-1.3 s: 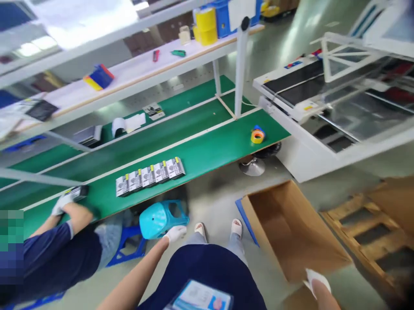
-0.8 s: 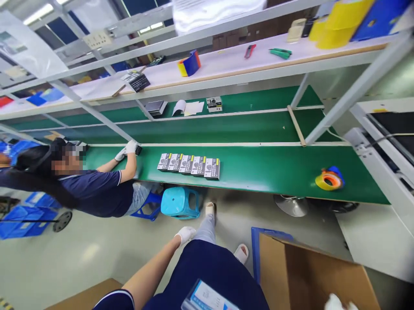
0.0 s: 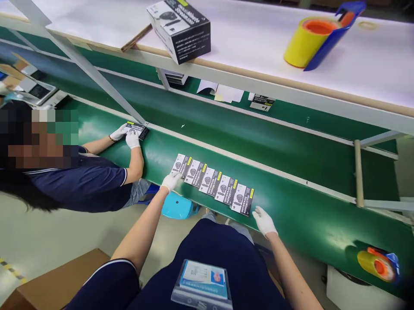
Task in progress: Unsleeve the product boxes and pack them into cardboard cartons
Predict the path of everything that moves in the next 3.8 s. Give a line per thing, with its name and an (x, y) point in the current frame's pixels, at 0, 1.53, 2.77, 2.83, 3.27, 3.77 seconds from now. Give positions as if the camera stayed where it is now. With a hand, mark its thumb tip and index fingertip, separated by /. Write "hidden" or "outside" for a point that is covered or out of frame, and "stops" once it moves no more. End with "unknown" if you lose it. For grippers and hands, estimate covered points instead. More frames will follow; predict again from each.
black and white product box: (243, 199) (243, 199) (269, 200) (272, 202) (278, 205) (287, 209)
black and white product box: (225, 189) (225, 189) (249, 195) (254, 196) (265, 202) (276, 203)
left hand: (180, 175)/(181, 174) (215, 182)/(217, 175) (240, 209)/(253, 190) (246, 212)/(259, 194) (271, 210)/(262, 197) (212, 176)/(212, 166)
right hand: (255, 211)/(256, 206) (253, 215)/(257, 209) (265, 213)/(275, 202) (270, 215)/(277, 202) unknown

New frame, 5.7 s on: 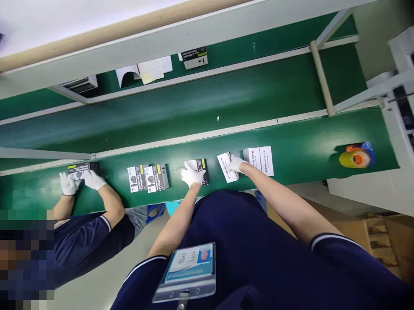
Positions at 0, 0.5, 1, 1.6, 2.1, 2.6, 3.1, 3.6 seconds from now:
black and white product box: (228, 166) (234, 166) (240, 165) stops
black and white product box: (197, 171) (221, 168) (229, 167) stops
black and white product box: (156, 178) (156, 178) (158, 179) (191, 181) (192, 180) (201, 181) (206, 175) (218, 169)
black and white product box: (138, 178) (138, 178) (137, 181) (173, 177) (174, 174) (167, 178) (180, 175) (208, 172)
left hand: (204, 171)/(185, 162) (225, 166)/(214, 154) (149, 172)/(147, 169) (165, 177)/(163, 174) (181, 178)/(164, 166) (175, 182)/(159, 170) (179, 184)/(169, 171) (209, 176)/(205, 165)

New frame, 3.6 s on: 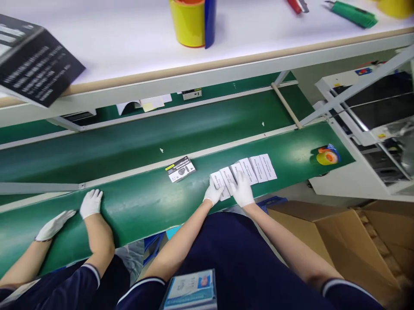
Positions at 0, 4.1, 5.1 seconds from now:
black and white product box: (267, 167) (278, 165) (342, 225)
black and white product box: (257, 169) (271, 168) (334, 216)
black and white product box: (248, 171) (260, 171) (315, 207)
black and white product box: (238, 174) (252, 174) (306, 198)
black and white product box: (228, 179) (245, 176) (300, 189)
black and white product box: (219, 184) (244, 176) (315, 182)
black and white product box: (180, 169) (223, 184) (264, 172)
left hand: (222, 187)/(215, 177) (227, 176)/(225, 179) (279, 171)/(268, 167)
right hand: (233, 183)/(238, 171) (274, 163)/(270, 161) (343, 217)/(337, 210)

